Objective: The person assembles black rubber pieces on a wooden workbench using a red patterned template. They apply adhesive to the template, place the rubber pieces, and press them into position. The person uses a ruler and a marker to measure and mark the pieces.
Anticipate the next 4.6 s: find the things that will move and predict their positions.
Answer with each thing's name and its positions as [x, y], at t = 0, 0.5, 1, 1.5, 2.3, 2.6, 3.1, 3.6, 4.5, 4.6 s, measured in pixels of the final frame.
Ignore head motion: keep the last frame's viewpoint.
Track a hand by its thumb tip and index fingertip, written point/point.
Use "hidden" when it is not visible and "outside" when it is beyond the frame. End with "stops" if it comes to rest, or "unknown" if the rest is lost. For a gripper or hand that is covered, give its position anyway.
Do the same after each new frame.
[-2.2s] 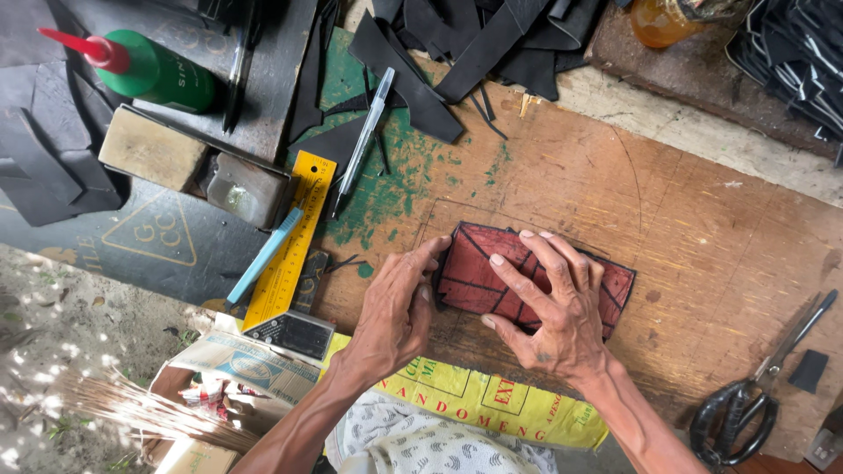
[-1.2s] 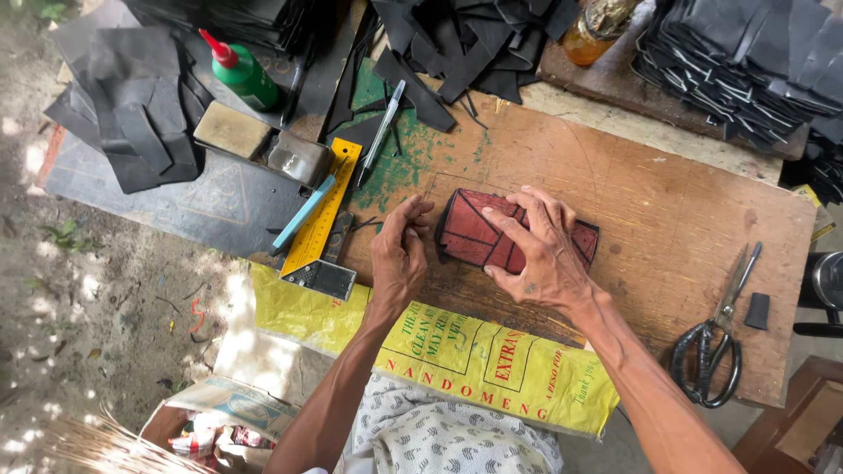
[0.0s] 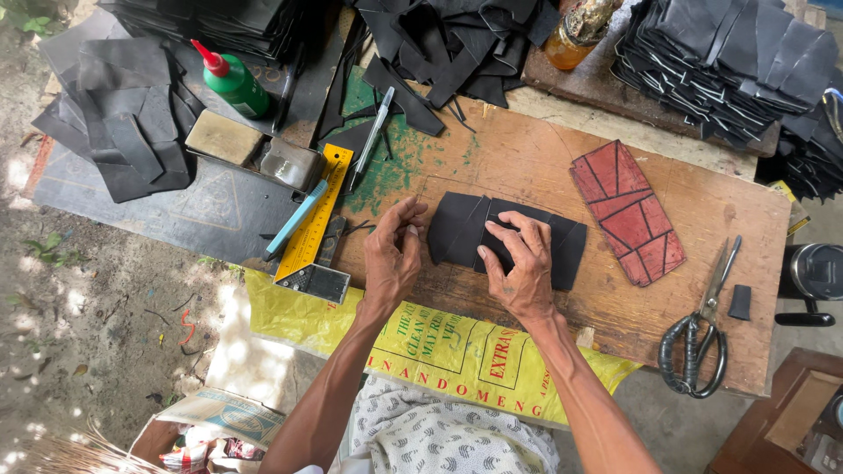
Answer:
small black rubber piece: [457, 229] [457, 229] [457, 229] [457, 229] [457, 229] [457, 229] [461, 229] [459, 223] [478, 230] [462, 235]
light blue craft knife: [296, 217] [296, 217] [296, 217] [296, 217] [296, 217] [296, 217] [296, 217] [296, 217] [296, 217] [306, 200]
left hand: [409, 227]/[412, 197] [421, 222]/[422, 192] [465, 232]/[446, 185] [471, 228]/[451, 180] [468, 228]/[455, 185] [439, 224]/[431, 187] [446, 234]/[442, 211] [456, 235]/[442, 216] [361, 183]/[349, 164] [321, 204]/[307, 182]
right hand: [483, 252]/[491, 225] [483, 248]/[489, 221] [484, 250]/[489, 221] [485, 249]/[490, 222] [488, 246]/[491, 224] [488, 247]/[490, 223] [486, 247]/[491, 219] [489, 248]/[492, 223] [496, 263]/[489, 255] [494, 293]/[491, 273]

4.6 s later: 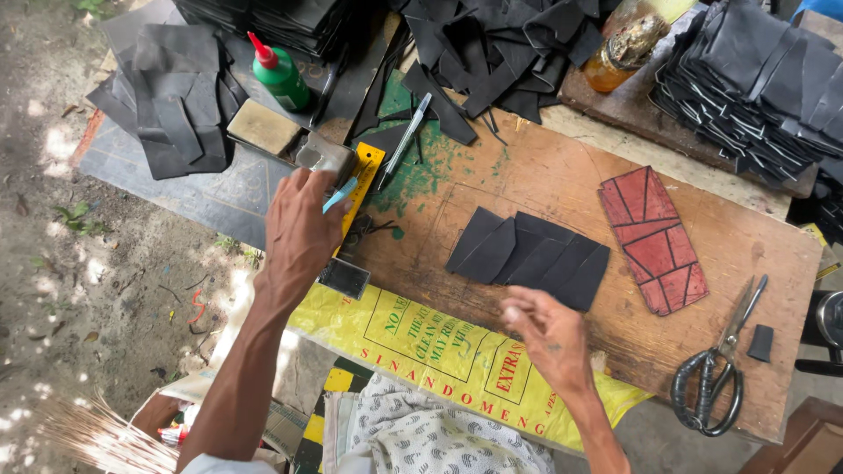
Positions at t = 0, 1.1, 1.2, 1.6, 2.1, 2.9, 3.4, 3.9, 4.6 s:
yellow try square ruler: [349, 211] [346, 211] [351, 213] [381, 264] [457, 291] [456, 286] stops
light blue craft knife: [337, 196] [315, 231] [317, 239] [324, 292] [412, 321] [409, 314] stops
left hand: [349, 202]/[337, 179] [344, 253]/[312, 250] [339, 254]/[322, 247] [344, 308]/[349, 305] [436, 330]/[429, 342] [438, 322]/[435, 327] stops
right hand: [509, 307]/[508, 287] [470, 280]/[467, 262] [470, 280]/[469, 261] [472, 277]/[471, 259] [495, 244]/[493, 203] [492, 250]/[488, 224] [476, 256]/[481, 227] [463, 280]/[482, 230] [456, 293]/[477, 229]

